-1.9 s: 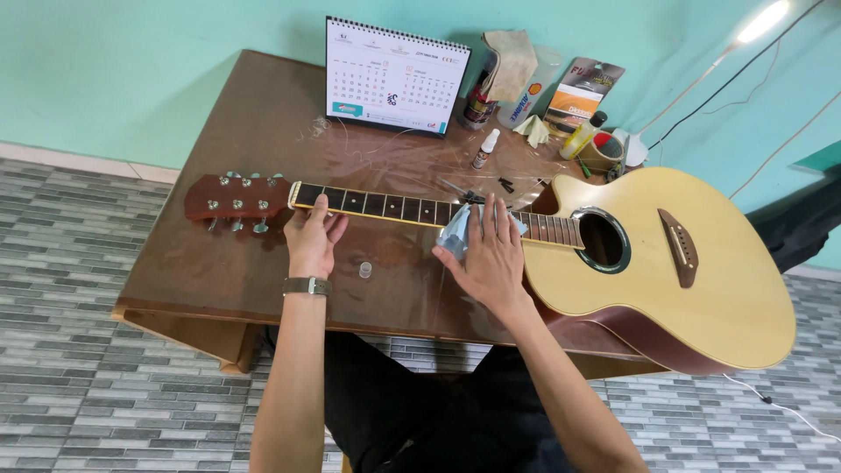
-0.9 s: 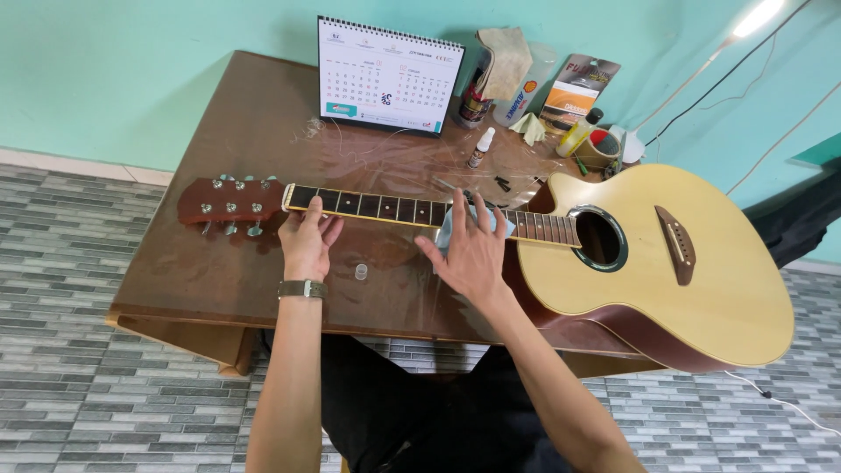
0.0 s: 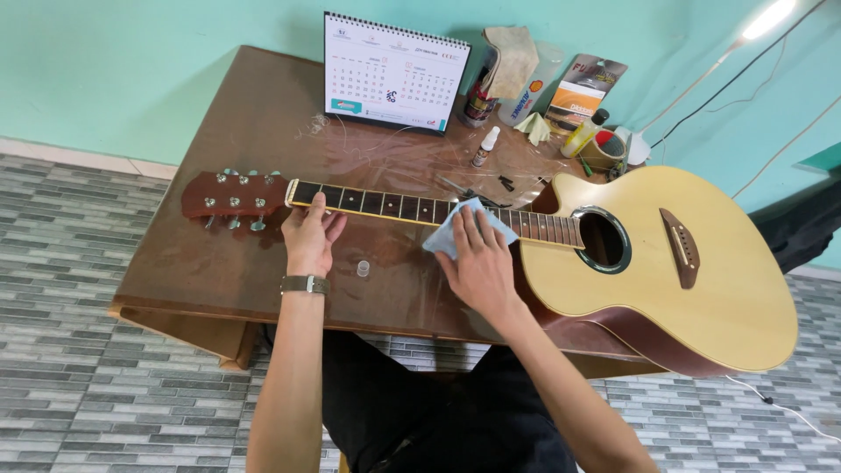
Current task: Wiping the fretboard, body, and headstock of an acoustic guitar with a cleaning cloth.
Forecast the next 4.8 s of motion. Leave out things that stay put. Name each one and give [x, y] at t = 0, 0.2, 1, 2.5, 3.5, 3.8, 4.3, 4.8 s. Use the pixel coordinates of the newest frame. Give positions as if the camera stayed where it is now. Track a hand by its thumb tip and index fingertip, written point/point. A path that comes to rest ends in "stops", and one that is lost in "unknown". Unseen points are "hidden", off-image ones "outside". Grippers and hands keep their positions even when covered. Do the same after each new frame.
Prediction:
light blue cleaning cloth: [469, 230] [466, 220] [455, 216] [454, 221] [470, 230] [469, 222] [467, 220] [461, 219]
right hand: [436, 251]/[455, 215] [418, 231]/[455, 195] [401, 242]/[441, 195] [396, 255]/[438, 206] [410, 263]/[455, 218] [417, 229]/[457, 198] [425, 230]/[455, 192] [415, 246]/[451, 204]

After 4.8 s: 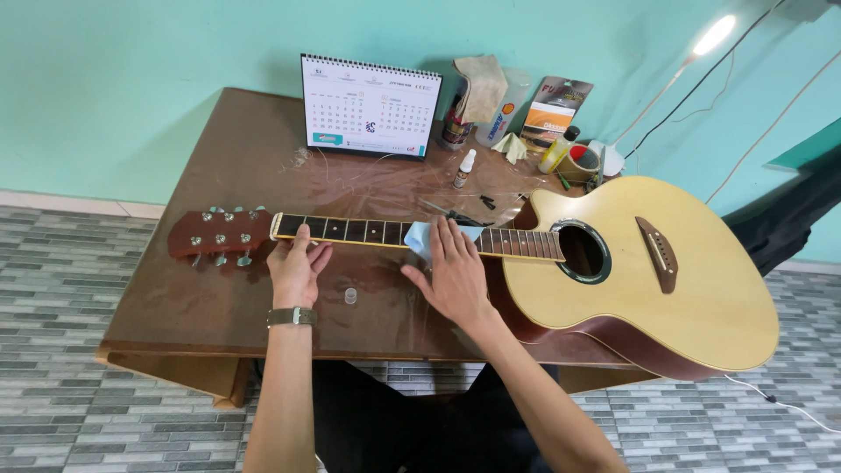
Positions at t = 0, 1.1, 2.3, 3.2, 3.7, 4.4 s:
light blue cleaning cloth: [442, 239] [459, 229] [483, 244] [487, 238] [482, 239] [491, 238]
right hand: [399, 268]/[432, 226] [410, 255]/[447, 219] [429, 289]/[470, 245] [435, 251]/[469, 220] [427, 257]/[465, 218] [434, 285]/[473, 239]

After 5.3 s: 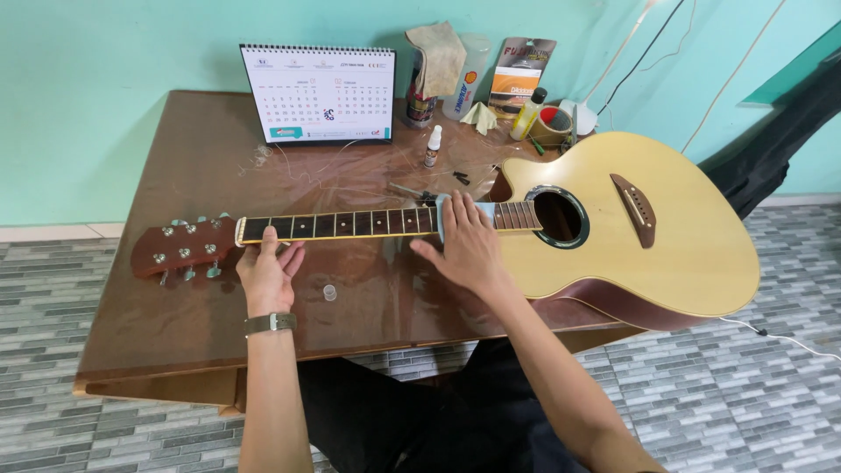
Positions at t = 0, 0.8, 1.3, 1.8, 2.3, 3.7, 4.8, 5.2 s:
light blue cleaning cloth: [464, 217] [452, 216] [436, 222] [481, 218] [490, 215] [498, 216] [458, 219] [462, 224]
right hand: [410, 249]/[447, 199] [394, 279]/[433, 221] [379, 252]/[417, 207] [435, 235]/[471, 201] [444, 236]/[479, 199] [451, 229]/[475, 197] [444, 249]/[433, 223] [440, 242]/[434, 215]

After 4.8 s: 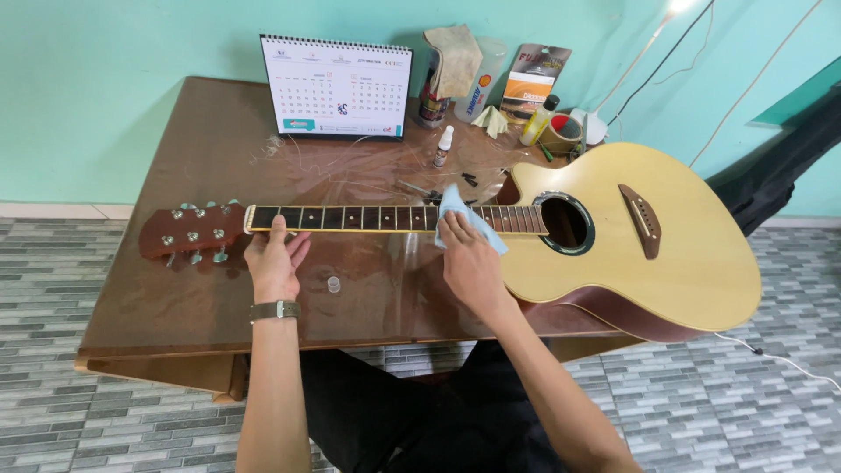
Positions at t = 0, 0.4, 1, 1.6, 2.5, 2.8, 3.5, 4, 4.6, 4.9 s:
light blue cleaning cloth: [465, 219] [468, 225] [442, 219] [458, 220] [461, 220] [459, 219] [504, 224] [483, 221] [457, 196] [420, 199]
right hand: [449, 248]/[439, 222] [446, 241]/[441, 214] [418, 245]/[423, 216] [428, 217]/[435, 195] [433, 244]/[443, 215] [425, 224]/[443, 198] [502, 224]/[504, 206] [466, 233]/[464, 216] [442, 213]/[439, 205] [405, 226]/[403, 218]

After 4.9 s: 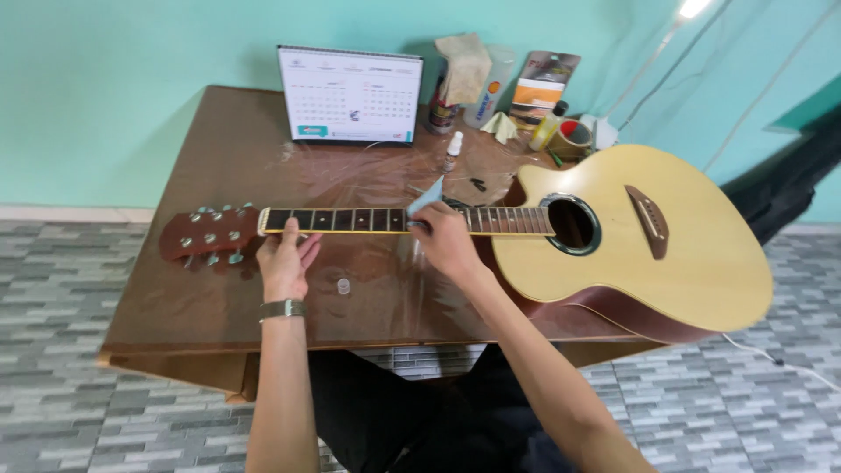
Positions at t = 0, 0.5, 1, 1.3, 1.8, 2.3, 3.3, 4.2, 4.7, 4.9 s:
light blue cleaning cloth: [428, 201] [439, 217] [489, 218] [496, 213] [484, 212] [461, 219] [497, 208] [500, 210] [497, 209] [493, 223]
right hand: [414, 227]/[412, 220] [436, 215]/[425, 213] [490, 214]/[480, 211] [496, 211]/[482, 206] [488, 216]/[471, 207] [468, 224]/[455, 221] [504, 207]/[494, 206] [505, 212]/[498, 211] [501, 202]/[494, 205] [501, 232]/[493, 230]

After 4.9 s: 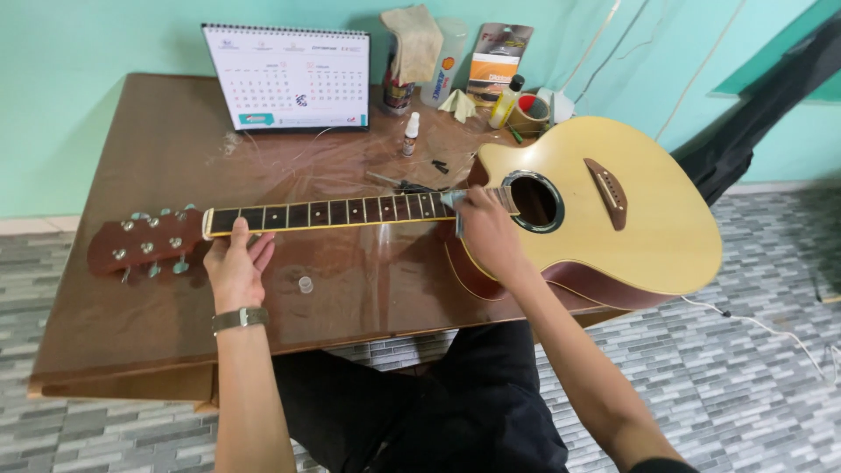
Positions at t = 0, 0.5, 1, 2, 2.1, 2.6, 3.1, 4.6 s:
light blue cleaning cloth: [457, 206] [431, 217] [415, 195] [412, 198] [408, 188] [436, 184] [500, 185] [475, 184]
right hand: [466, 215]/[458, 213] [435, 216]/[428, 217] [427, 213]/[414, 201] [412, 206]/[408, 202] [411, 193]/[406, 191] [437, 180]/[432, 178] [501, 195]/[491, 190] [473, 190]/[475, 180]

